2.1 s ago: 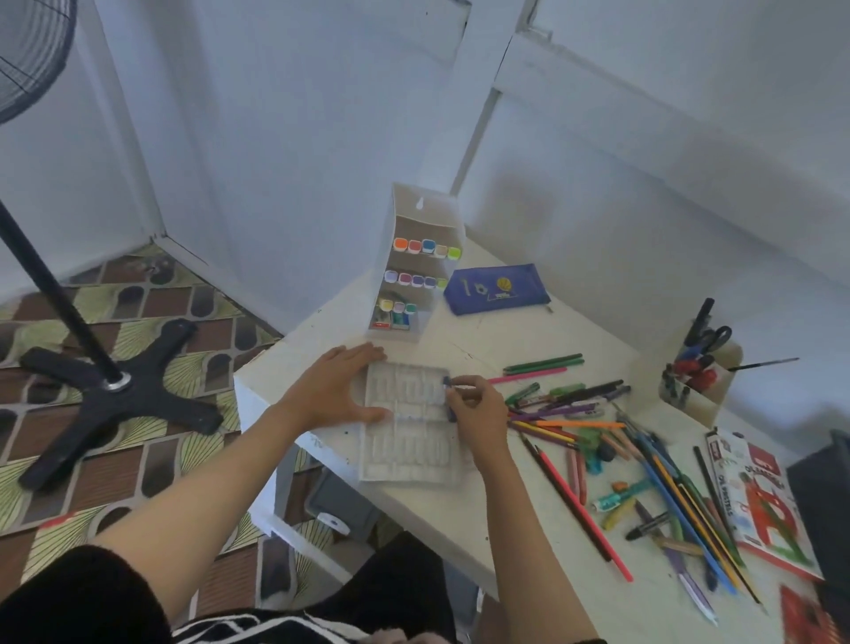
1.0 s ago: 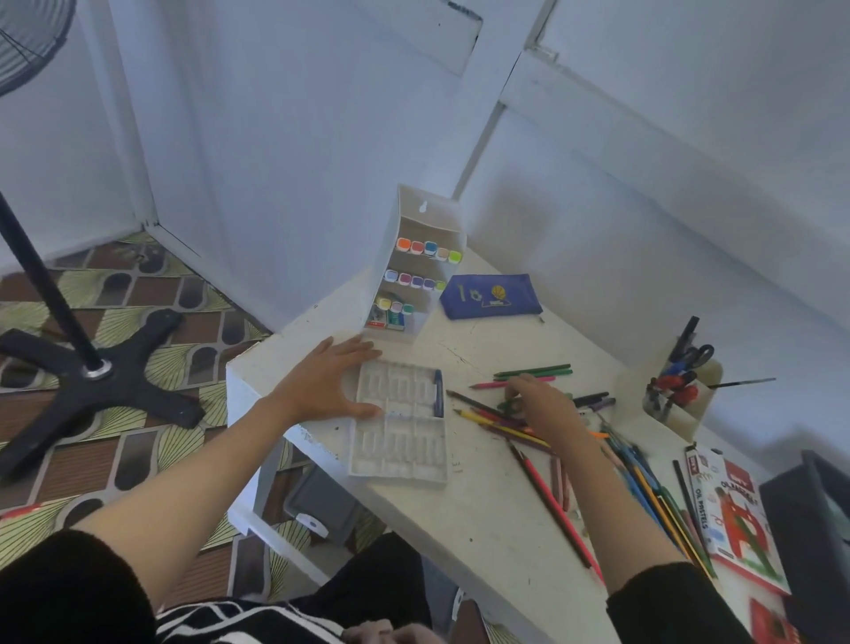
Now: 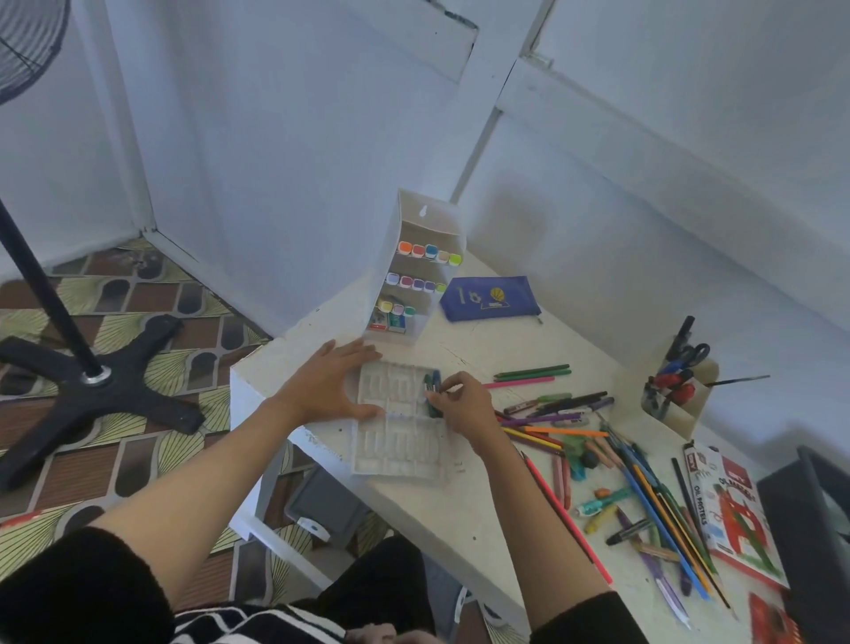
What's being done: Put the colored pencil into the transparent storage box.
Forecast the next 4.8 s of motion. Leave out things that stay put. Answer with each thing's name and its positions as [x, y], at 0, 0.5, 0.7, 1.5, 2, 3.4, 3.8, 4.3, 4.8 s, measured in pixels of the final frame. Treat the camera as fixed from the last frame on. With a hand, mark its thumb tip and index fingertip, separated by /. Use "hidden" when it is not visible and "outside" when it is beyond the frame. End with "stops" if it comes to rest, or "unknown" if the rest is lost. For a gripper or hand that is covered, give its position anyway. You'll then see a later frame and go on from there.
brown oil pastel: [519, 406] [519, 406] [499, 402] [426, 385] [418, 379] [424, 387] stops
green oil pastel: [554, 397] [554, 397] [554, 397] [554, 397] [554, 397] [453, 358] [413, 379] [411, 380] [420, 387]
right hand: [426, 388]/[441, 389] [462, 374]/[469, 385] [517, 393]/[527, 396] [430, 399]/[430, 394] [418, 398]/[415, 390] [445, 366]/[450, 366] [399, 379]/[427, 371] [408, 377]/[420, 379] [517, 399]/[511, 396]

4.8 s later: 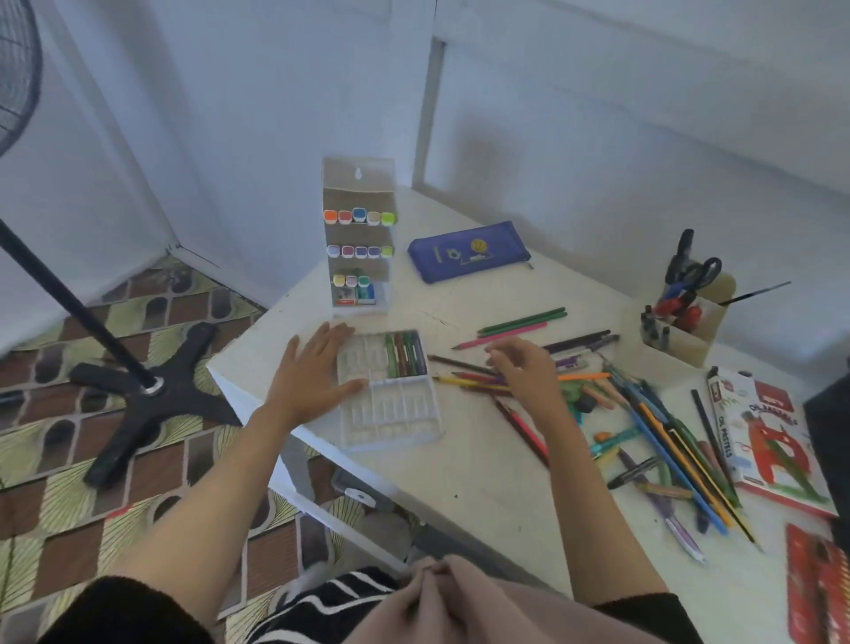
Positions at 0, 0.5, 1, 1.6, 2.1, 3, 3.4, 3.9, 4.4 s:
purple oil pastel: [604, 343] hidden hidden [581, 342] [388, 360] [389, 353] [395, 359] stops
gray-green oil pastel: hidden hidden hidden hidden hidden [593, 365] [593, 365] [584, 358] [469, 349]
left hand: [363, 378]/[350, 325] [387, 385]/[349, 331] stops
right hand: [493, 353]/[485, 351] [599, 359]/[593, 346] [600, 352]/[594, 346] [585, 337]/[584, 338] [401, 402]/[399, 390] [395, 385]/[406, 380] [539, 332]/[534, 321] [570, 356]/[566, 357] [455, 354]/[458, 342]

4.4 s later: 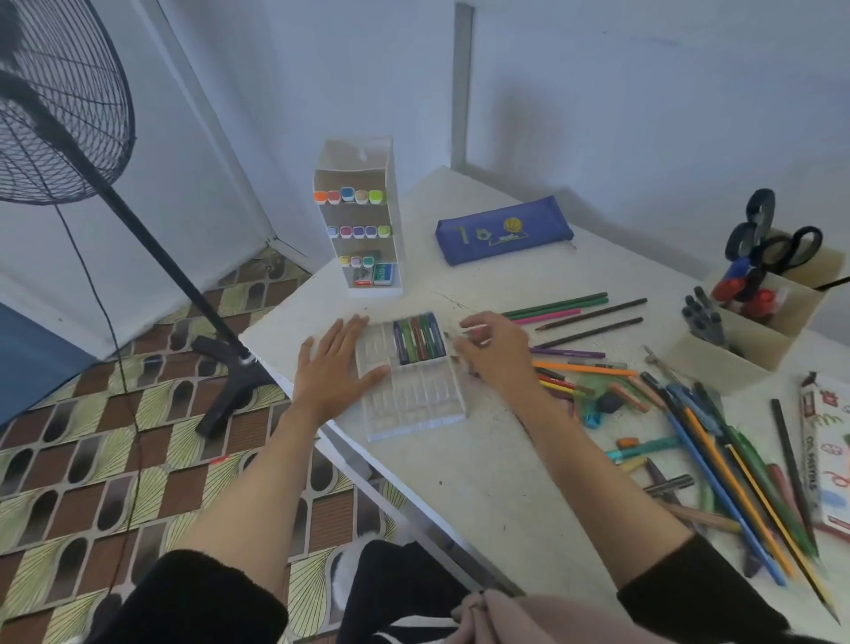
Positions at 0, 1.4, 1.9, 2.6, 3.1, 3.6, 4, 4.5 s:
clear plastic pastel tray: [409, 374] [409, 374] [409, 374] [409, 374] [390, 375] [397, 375] [403, 375] [397, 377]
gray-green oil pastel: [465, 332] [390, 345] stops
whitish oil pastel: [608, 365] hidden [615, 368] [456, 340] [388, 360] [381, 354] [374, 349] [374, 349]
left hand: [385, 365]/[364, 314] [386, 367]/[362, 314] [387, 367]/[363, 315] [390, 370]/[363, 314] [379, 372]/[364, 314] [376, 372]/[357, 316] [377, 366]/[361, 314] [367, 366]/[382, 320]
right hand: [455, 337]/[462, 325] [577, 341]/[571, 333] [617, 366]/[616, 362] [463, 350]/[465, 337] [386, 370]/[386, 365] [394, 393]/[387, 372] [467, 382]/[460, 367] [555, 420]/[571, 432]

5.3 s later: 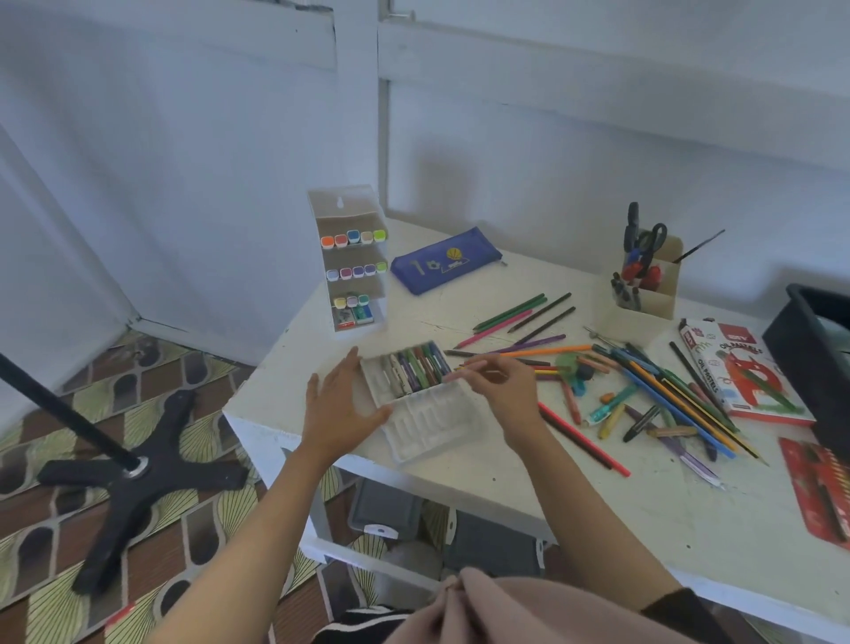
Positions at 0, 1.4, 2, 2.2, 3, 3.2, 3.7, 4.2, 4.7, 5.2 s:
pink oil pastel: [464, 372] [386, 383] stops
red oil pastel: [572, 404] [572, 403] [553, 391] [533, 381] [376, 386] stops
right hand: [458, 375]/[463, 375] [573, 395]/[585, 392] [556, 386]/[573, 371] [536, 372]/[550, 358] [368, 370]/[372, 352] [368, 372]/[376, 347] [495, 339]/[488, 334] [615, 372]/[609, 361] [608, 381]/[596, 360] [602, 354]/[605, 348]

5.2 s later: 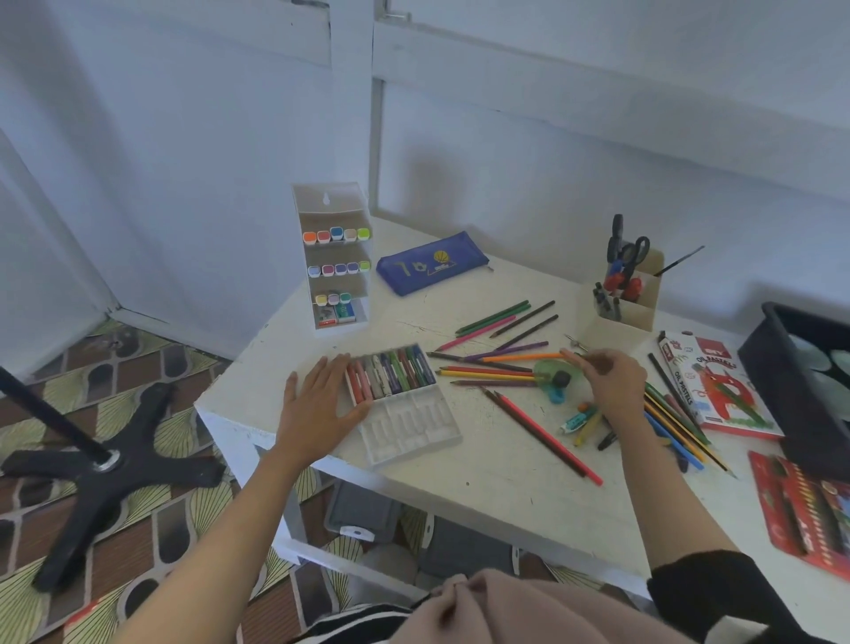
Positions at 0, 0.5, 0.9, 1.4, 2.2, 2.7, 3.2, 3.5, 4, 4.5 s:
orange oil pastel: [578, 360] [469, 383] [449, 417] stops
small orange pastel stub: [584, 406] [584, 406] [584, 406] [584, 406] [578, 399] [450, 393] [436, 394] [440, 391] hidden hidden
right hand: [582, 362]/[585, 356] [476, 372]/[478, 357] [441, 404]/[440, 398] [458, 399]/[461, 366] [564, 392]/[572, 386] [448, 398]/[446, 387] [432, 392]/[430, 390] [439, 387]/[436, 380] [435, 389]/[437, 396] [435, 391]/[441, 400]

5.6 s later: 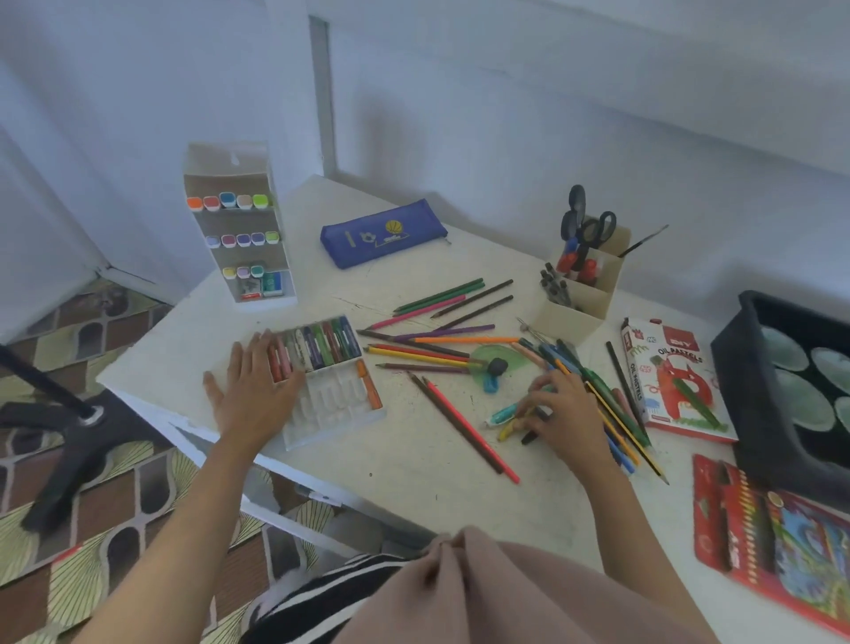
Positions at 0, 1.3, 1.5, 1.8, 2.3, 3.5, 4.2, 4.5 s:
yellow oil pastel: [510, 429] [360, 379] [364, 379] [365, 391] stops
black oil pastel: [531, 436] [531, 436] [531, 436] [531, 436] [531, 436] [386, 381] [351, 384] [353, 394]
right hand: [515, 423]/[515, 414] [358, 382]/[366, 370] [363, 386]/[353, 361] [365, 386]/[369, 381] [477, 403]/[467, 385] [406, 396]/[406, 387] [362, 419]/[359, 408] [429, 432]/[432, 404]

